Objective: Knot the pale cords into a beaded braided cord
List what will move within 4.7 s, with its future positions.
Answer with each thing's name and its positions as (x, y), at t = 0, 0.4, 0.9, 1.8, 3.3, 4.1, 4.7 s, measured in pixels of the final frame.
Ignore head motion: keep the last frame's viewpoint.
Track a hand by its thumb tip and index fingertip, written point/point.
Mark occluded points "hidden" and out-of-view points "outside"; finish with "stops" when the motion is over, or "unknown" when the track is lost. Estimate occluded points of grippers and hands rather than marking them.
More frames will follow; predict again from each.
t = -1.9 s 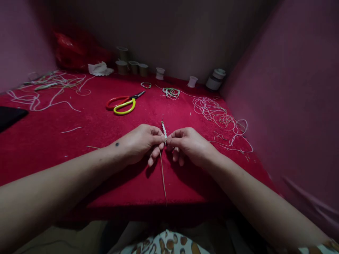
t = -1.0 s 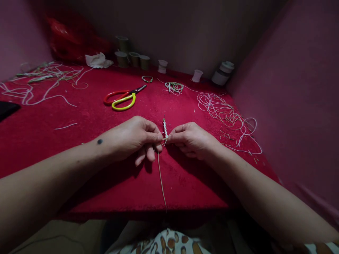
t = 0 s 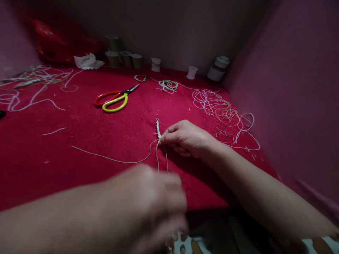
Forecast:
left hand: (165, 155)/(165, 169) (161, 142)/(161, 147) (162, 144)/(155, 149) (163, 141)/(156, 149) (161, 140)/(158, 145) (154, 141)/(151, 148) (156, 161)/(160, 163)
right hand: (159, 145)/(170, 144) (159, 143)/(171, 142) (157, 144)/(171, 143) (168, 146)/(168, 153) (157, 143)/(166, 141) (154, 146)/(169, 140) (159, 145)/(169, 142)

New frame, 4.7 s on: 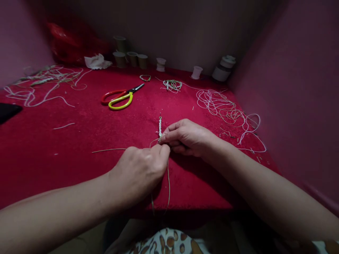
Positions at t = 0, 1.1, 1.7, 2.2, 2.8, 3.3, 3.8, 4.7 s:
left hand: (158, 157)/(161, 160) (157, 140)/(156, 144) (159, 137)/(160, 139) (166, 138)/(159, 140) (166, 142)/(159, 144) (166, 140)/(159, 145) (167, 140)/(155, 140) (164, 139)/(161, 141)
right hand: (161, 142)/(171, 139) (163, 142)/(173, 140) (163, 141)/(173, 140) (162, 142)/(173, 139) (157, 141)/(174, 140) (161, 140)/(175, 139) (164, 141)/(172, 142) (166, 142)/(167, 151)

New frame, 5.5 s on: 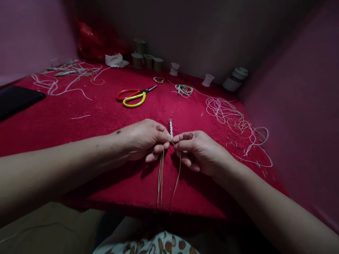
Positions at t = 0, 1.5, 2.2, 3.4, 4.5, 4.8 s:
left hand: (172, 141)/(171, 142) (171, 140)/(169, 146) (166, 141)/(165, 147) (178, 164)/(169, 176) (171, 136)/(167, 142) (172, 131)/(168, 139)
right hand: (173, 149)/(172, 149) (169, 141)/(176, 142) (168, 142)/(177, 143) (173, 142)/(182, 143) stops

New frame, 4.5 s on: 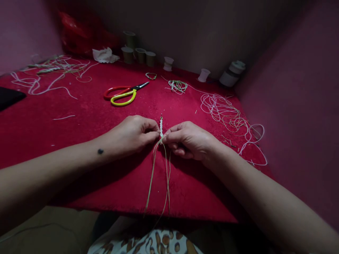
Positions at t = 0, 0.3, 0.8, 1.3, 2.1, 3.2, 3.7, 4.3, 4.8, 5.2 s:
left hand: (161, 136)/(157, 143) (162, 131)/(159, 139) (162, 142)/(161, 154) (161, 143)/(161, 150) (164, 141)/(157, 150) (164, 141)/(162, 145) (162, 142)/(159, 147) (163, 142)/(158, 146) (163, 141)/(159, 147) (160, 143)/(159, 150)
right hand: (162, 142)/(172, 142) (161, 141)/(173, 142) (161, 141)/(172, 144) (162, 142)/(172, 146) (163, 144)/(165, 146) (171, 211)/(168, 215) (164, 154)/(162, 158) (200, 142)/(190, 131) (162, 142)/(166, 142) (157, 145)/(169, 146)

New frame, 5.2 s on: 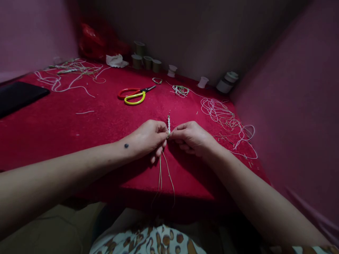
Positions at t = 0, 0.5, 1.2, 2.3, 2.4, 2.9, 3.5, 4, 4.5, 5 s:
left hand: (169, 137)/(169, 141) (168, 140)/(166, 146) (185, 188)/(180, 197) (170, 137)/(169, 140) (170, 135)/(167, 139) (171, 136)/(166, 141) (170, 135)/(169, 138) (169, 137)/(169, 141) (167, 137)/(167, 141) (167, 136)/(166, 144)
right hand: (167, 138)/(177, 138) (168, 138)/(177, 138) (170, 139)/(178, 138) (169, 137)/(177, 138) (169, 137)/(177, 139) (172, 138)/(174, 141) (168, 208)/(171, 212) (168, 140)/(165, 142) (166, 138)/(172, 138) (164, 138)/(174, 139)

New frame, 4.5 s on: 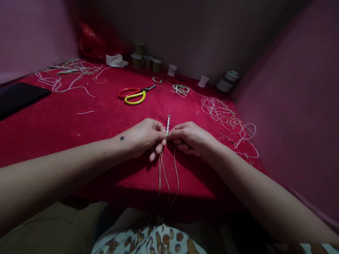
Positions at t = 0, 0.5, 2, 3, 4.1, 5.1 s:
left hand: (168, 136)/(168, 140) (168, 136)/(167, 143) (168, 151)/(164, 154) (169, 133)/(164, 143) (172, 134)/(168, 144) (168, 133)/(166, 138)

